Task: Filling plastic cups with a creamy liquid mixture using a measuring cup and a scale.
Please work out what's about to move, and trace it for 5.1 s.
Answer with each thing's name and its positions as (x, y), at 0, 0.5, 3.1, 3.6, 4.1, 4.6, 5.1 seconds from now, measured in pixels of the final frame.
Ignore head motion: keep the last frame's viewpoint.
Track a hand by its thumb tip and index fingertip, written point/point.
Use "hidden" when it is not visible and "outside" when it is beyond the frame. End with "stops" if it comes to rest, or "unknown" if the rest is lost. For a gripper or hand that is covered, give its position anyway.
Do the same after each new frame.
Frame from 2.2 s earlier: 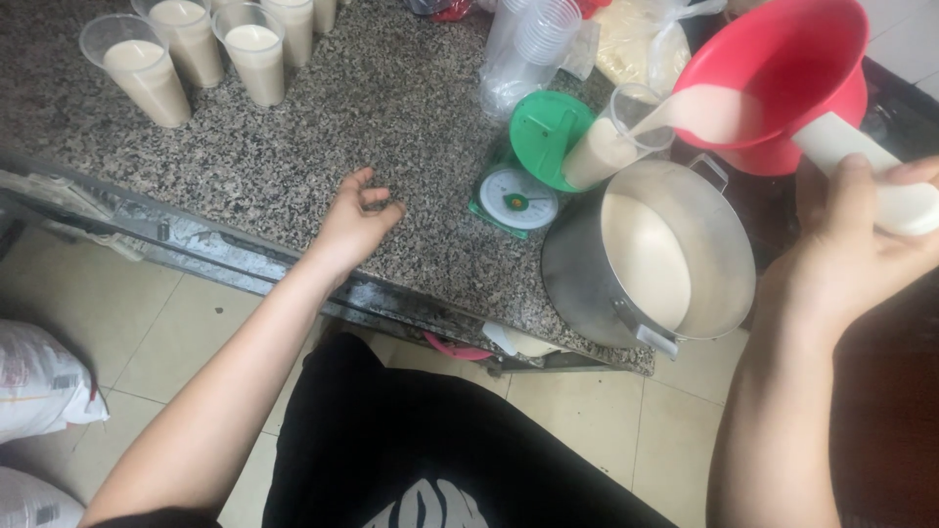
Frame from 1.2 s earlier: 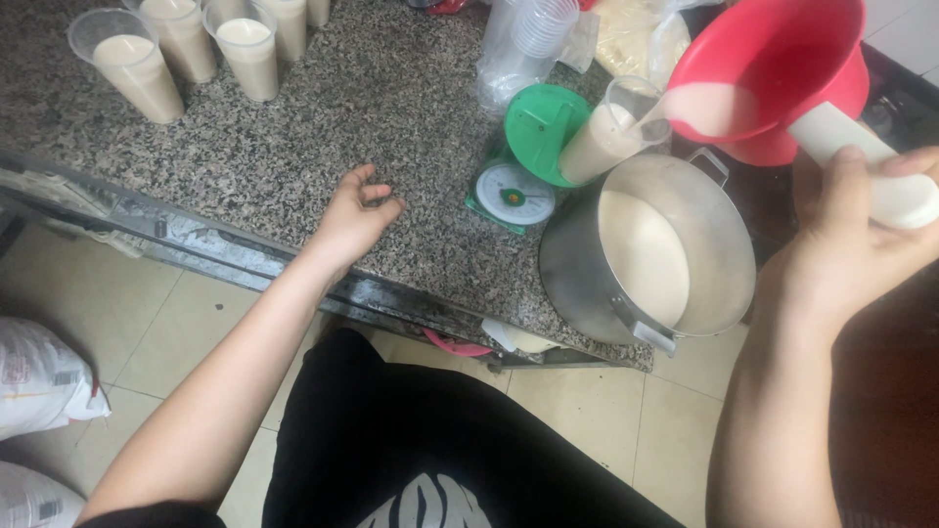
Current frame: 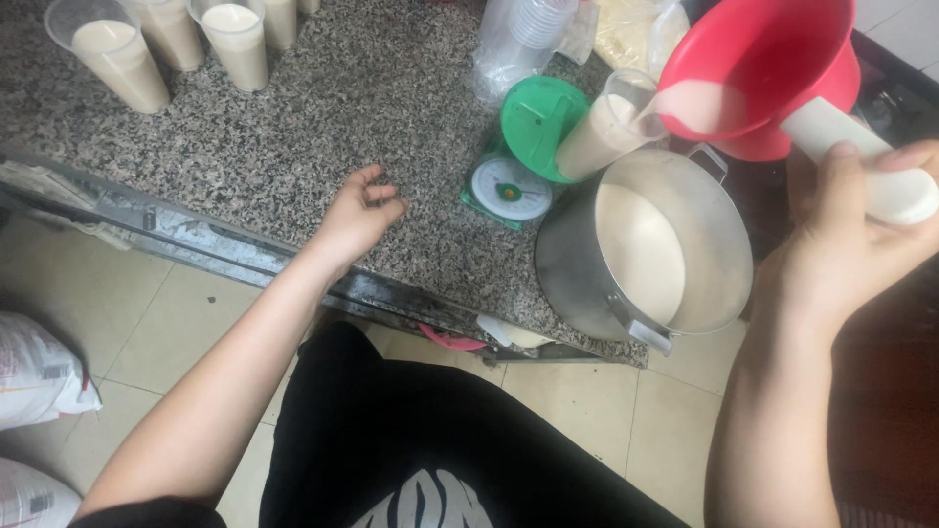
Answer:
red measuring scoop with white handle: (763, 70) (781, 85) hidden (700, 205) (716, 210) (733, 210) (723, 199)
left hand: (404, 203)/(375, 167) (419, 202)/(393, 166) (409, 52)/outside (564, 49)/outside (558, 68)/outside (536, 115)/(528, 75) (586, 57)/outside
right hand: (836, 170)/(872, 174) (897, 181)/(908, 174) unknown

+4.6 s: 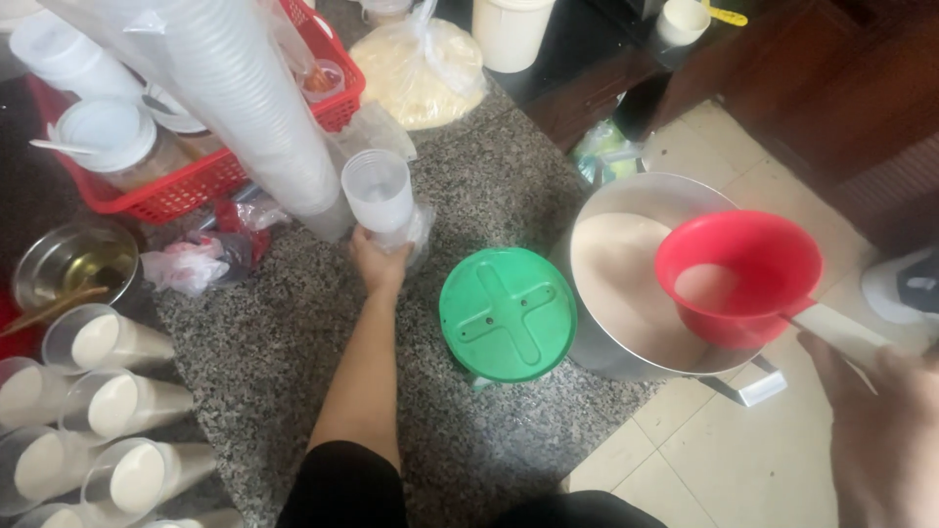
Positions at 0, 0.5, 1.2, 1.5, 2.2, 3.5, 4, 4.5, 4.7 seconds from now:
red measuring scoop with white handle: (738, 276) (717, 271) (684, 280) (656, 295) (684, 278) (761, 223) (744, 220) (756, 231) (751, 236)
clear plastic cup: hidden (380, 184) (450, 164) (566, 303) (574, 299) (587, 286) (567, 301) stops
left hand: (412, 243)/(366, 220) (415, 197)/(327, 155) (469, 182)/(344, 97) (588, 318)/(490, 195) (588, 339)/(513, 242) (593, 325)/(518, 248) (548, 349)/(464, 283) (423, 390)/(360, 358) (419, 403)/(367, 374)
right hand: (882, 354)/(876, 328) (860, 350)/(888, 362) (752, 308)/(763, 306) (677, 327)/(685, 332) (819, 331)/(839, 339) outside outside outside outside

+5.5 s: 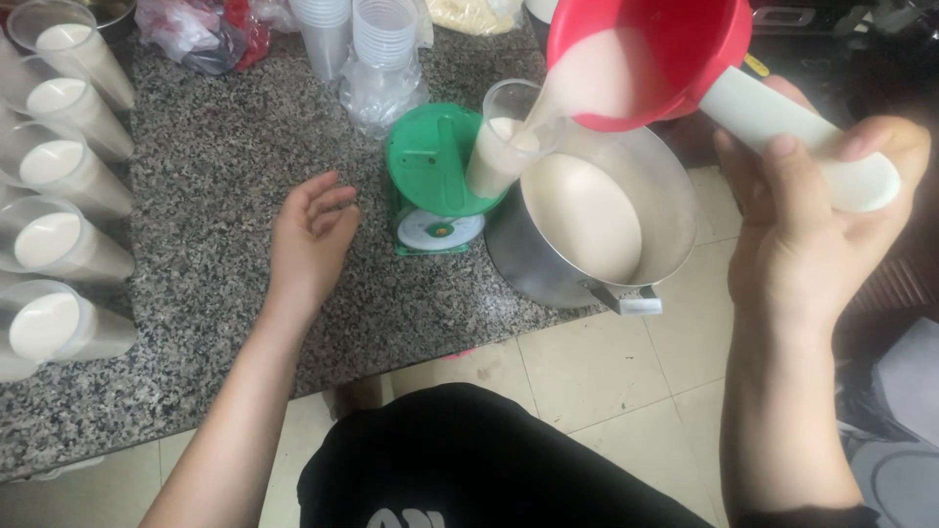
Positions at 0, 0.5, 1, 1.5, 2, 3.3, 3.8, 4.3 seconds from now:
red measuring scoop with white handle: (648, 53) (645, 55) (633, 55) (651, 68) (669, 161) hidden hidden (686, 206)
clear plastic cup: (508, 141) (508, 141) (508, 141) (508, 141) (525, 137) (195, 64) (198, 62) (181, 52)
left hand: (353, 211)/(333, 178) (354, 221)/(335, 188) (360, 226)/(340, 194) (410, 210)/(384, 167) (536, 169)/(519, 33) (220, 81)/outside (221, 87)/outside (392, 58)/outside
right hand: (780, 146)/(854, 143) (773, 143)/(843, 139) (769, 132)/(835, 137) (811, 146)/(840, 152) (784, 231)/(805, 241) unknown

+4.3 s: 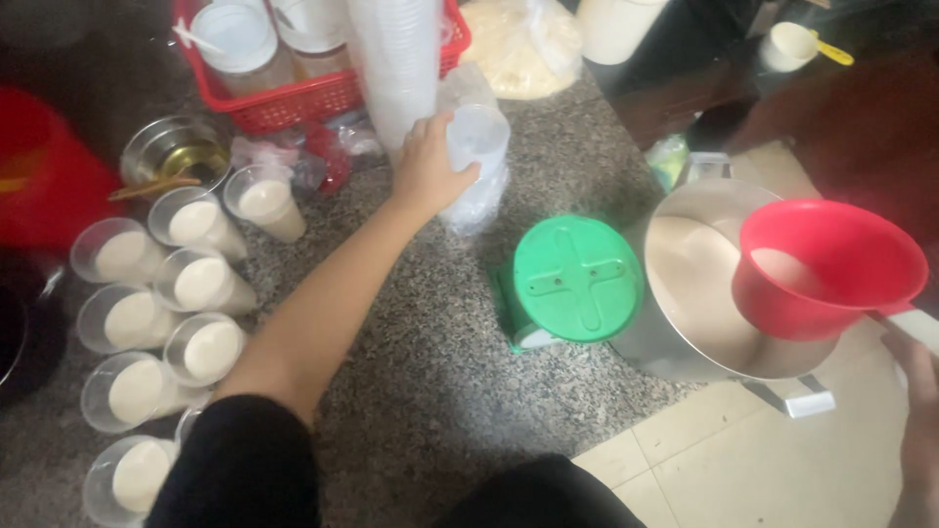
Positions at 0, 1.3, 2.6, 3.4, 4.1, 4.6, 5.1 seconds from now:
red measuring scoop with white handle: (826, 268) (934, 186) outside (759, 303) (909, 237) outside (931, 237)
clear plastic cup: (477, 138) (647, 238) (637, 233) (624, 229) stops
left hand: (472, 165)/(446, 114) (702, 291)/(673, 166) (692, 303)/(615, 231) (535, 402)/(489, 369) (495, 400)/(455, 369) (480, 414)/(475, 412) (444, 411)/(438, 384)
right hand: (919, 351)/(889, 331) outside outside (785, 317)/(786, 316) outside outside outside

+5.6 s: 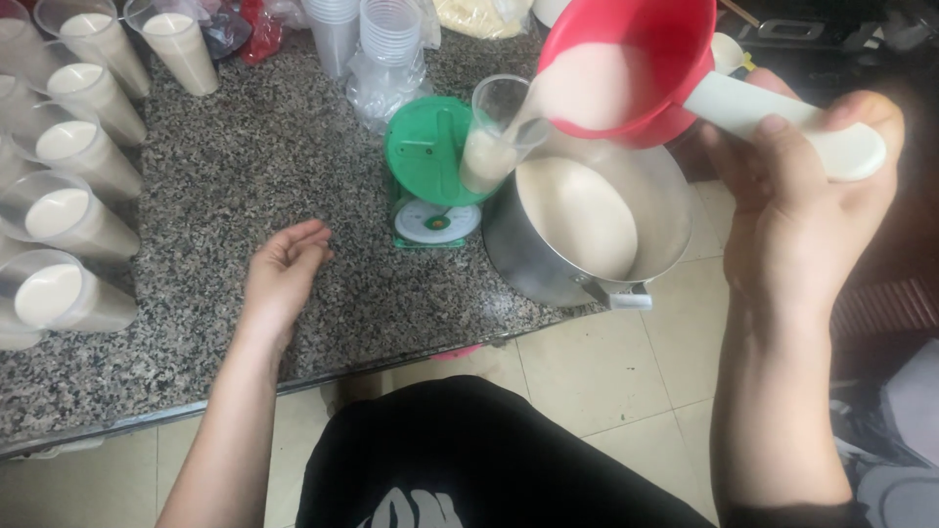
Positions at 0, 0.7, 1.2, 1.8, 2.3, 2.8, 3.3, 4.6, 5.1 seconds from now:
red measuring scoop with white handle: (627, 62) (631, 71) (631, 75) (632, 77) (632, 76) (634, 75) (654, 90) hidden hidden
clear plastic cup: (500, 135) (500, 135) (500, 135) (500, 135) (500, 135) (500, 135) (500, 135) (216, 90) (192, 103)
left hand: (318, 246)/(319, 225) (319, 247)/(320, 227) (315, 248)/(317, 228) (313, 248)/(316, 229) (313, 247)/(315, 227) (313, 249)/(317, 230) (354, 225)/(349, 200) (236, 89)/outside (211, 106)/(129, 5)
right hand: (779, 121)/(837, 104) (774, 119)/(834, 105) (762, 125)/(829, 104) (754, 128)/(819, 105) (752, 129)/(811, 114) (752, 124)/(813, 111) (821, 144)/(856, 140) unknown

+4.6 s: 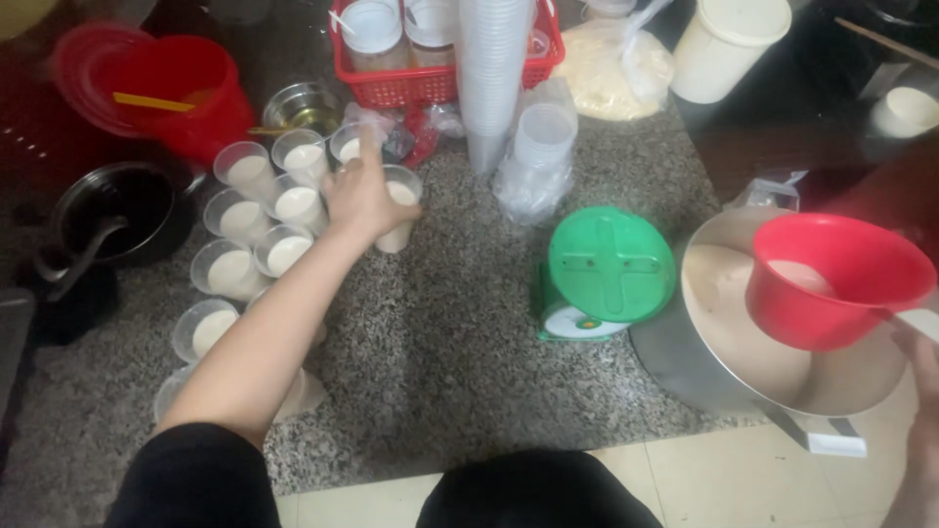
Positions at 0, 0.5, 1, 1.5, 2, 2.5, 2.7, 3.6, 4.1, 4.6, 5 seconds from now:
red measuring scoop with white handle: hidden hidden (815, 293) (844, 300) (865, 295) (930, 206) (938, 171) (918, 197) (900, 202) (848, 308) (747, 321)
clear plastic cup: (393, 207) (364, 209) stops
clear plastic cup: hidden hidden hidden (554, 139) (568, 107) (690, 230) (712, 234) (698, 239) (683, 233) stops
left hand: (418, 213)/(362, 121) (384, 217)/(329, 143) (430, 204)/(380, 132) (562, 168)/(541, 94) (589, 123)/(556, 25) (711, 269)/(679, 146) (733, 275)/(695, 156) (722, 286)/(655, 196) (692, 289)/(630, 211) (563, 317)/(511, 278) (509, 336)/(467, 304)

